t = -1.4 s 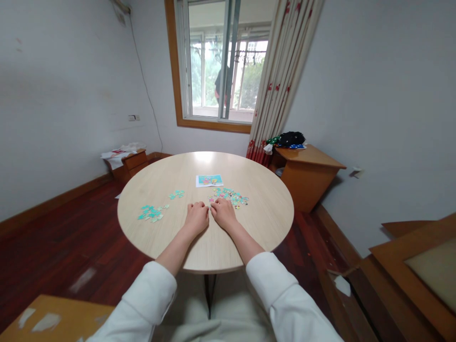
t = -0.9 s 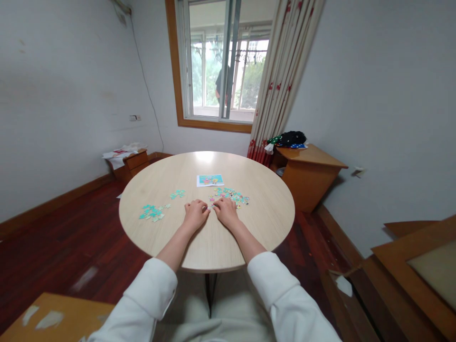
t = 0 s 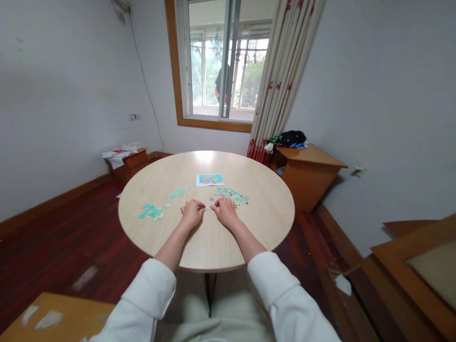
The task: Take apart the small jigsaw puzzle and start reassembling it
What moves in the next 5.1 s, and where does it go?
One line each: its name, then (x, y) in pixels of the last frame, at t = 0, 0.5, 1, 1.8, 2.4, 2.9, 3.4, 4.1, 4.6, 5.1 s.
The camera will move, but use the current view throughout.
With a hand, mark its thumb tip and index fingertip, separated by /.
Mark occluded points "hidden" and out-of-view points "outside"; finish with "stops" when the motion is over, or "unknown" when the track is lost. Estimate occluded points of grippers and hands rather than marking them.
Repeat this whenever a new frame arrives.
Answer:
left hand: (204, 208)/(205, 208) (203, 209)/(204, 209) (203, 209)/(205, 210) (204, 209)/(205, 209) (199, 209)/(207, 210) (198, 209)/(206, 210) (201, 209)/(208, 211) (201, 209)/(207, 210) (194, 208)/(202, 206) (195, 208)/(202, 207)
right hand: (213, 207)/(214, 206) (212, 208)/(210, 209) (211, 208)/(210, 210) (213, 207)/(210, 208) (216, 208)/(210, 209) (215, 210)/(211, 213) (215, 210)/(210, 212) (218, 207)/(212, 210) (222, 205)/(217, 208) (215, 207)/(209, 202)

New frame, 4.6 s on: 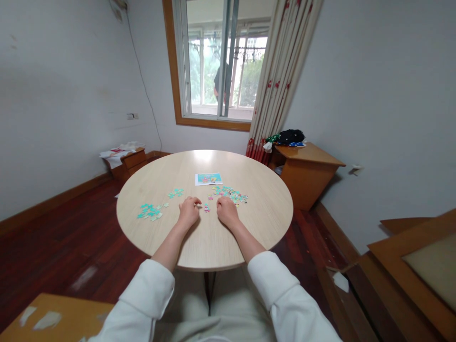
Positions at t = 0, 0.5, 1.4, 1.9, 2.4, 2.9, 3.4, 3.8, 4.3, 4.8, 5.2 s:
right hand: (221, 204)/(216, 208) (214, 207)/(208, 201) (222, 203)/(219, 191) (222, 204)/(215, 197) (217, 206)/(212, 206) (215, 204)/(214, 204) (229, 200)/(224, 195) (238, 200)/(231, 192) (237, 201)/(231, 193) (242, 200)/(237, 193) (242, 199)/(237, 195)

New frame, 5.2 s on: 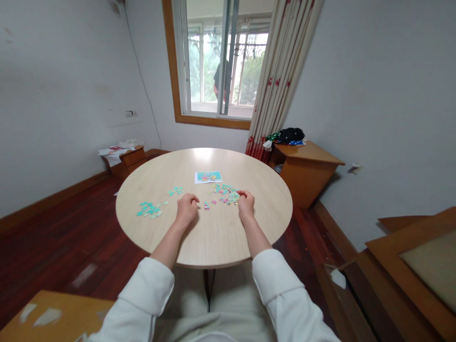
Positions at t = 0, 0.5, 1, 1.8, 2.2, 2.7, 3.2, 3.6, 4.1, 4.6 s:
pink puzzle piece: (225, 201) (225, 201) (225, 201) (225, 201) (225, 202) (220, 205) (220, 206) (219, 206) (211, 207) (207, 209)
left hand: (192, 202)/(199, 204) (192, 202)/(199, 204) (192, 203)/(199, 204) (192, 203)/(199, 204) (193, 203)/(199, 204) (196, 204)/(201, 205) (195, 203)/(200, 205) (194, 203)/(200, 205) (203, 205)/(204, 205) (204, 208)/(206, 208)
right hand: (242, 198)/(237, 194) (238, 196)/(232, 195) (248, 196)/(243, 193) (236, 196)/(232, 195) (224, 203)/(225, 201) (216, 207)/(221, 208) (219, 208)/(221, 209) (218, 208)/(220, 209) (213, 207)/(210, 206) (206, 208)/(207, 210)

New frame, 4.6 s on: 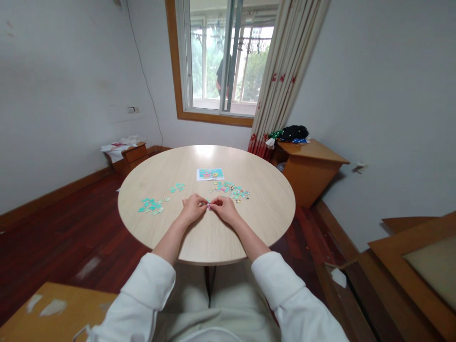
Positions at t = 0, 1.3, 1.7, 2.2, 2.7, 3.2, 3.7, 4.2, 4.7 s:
left hand: (206, 205)/(208, 205) (207, 205)/(208, 206) (207, 205)/(208, 206) (210, 206)/(208, 202) (199, 202)/(206, 202) (201, 205)/(208, 207) (201, 204)/(208, 207) (198, 202)/(206, 202) (197, 201)/(204, 200)
right hand: (208, 205)/(209, 207) (208, 211)/(208, 209) (209, 209)/(210, 213) (227, 193)/(223, 195) (233, 191)/(229, 194) (232, 192)/(228, 196) (231, 194)/(227, 196) (235, 194)/(230, 191) (219, 199)/(214, 193)

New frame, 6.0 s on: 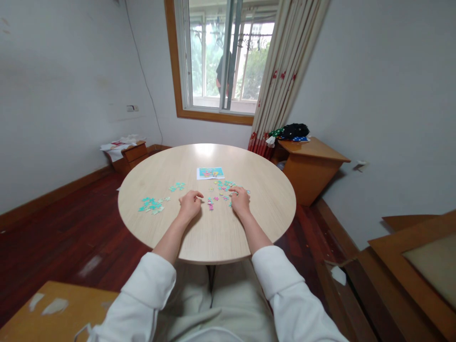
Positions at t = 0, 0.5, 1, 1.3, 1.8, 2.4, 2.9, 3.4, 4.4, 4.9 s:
left hand: (196, 200)/(203, 199) (196, 201)/(203, 199) (197, 201)/(204, 200) (199, 203)/(209, 202) stops
right hand: (235, 195)/(227, 191) (239, 194)/(232, 189) (250, 193)/(244, 187) (249, 193)/(243, 188) (228, 194)/(225, 193) (215, 200)/(216, 199) (216, 200)/(217, 200) (215, 201)/(215, 201) (217, 201)/(217, 202) (212, 207)/(212, 207)

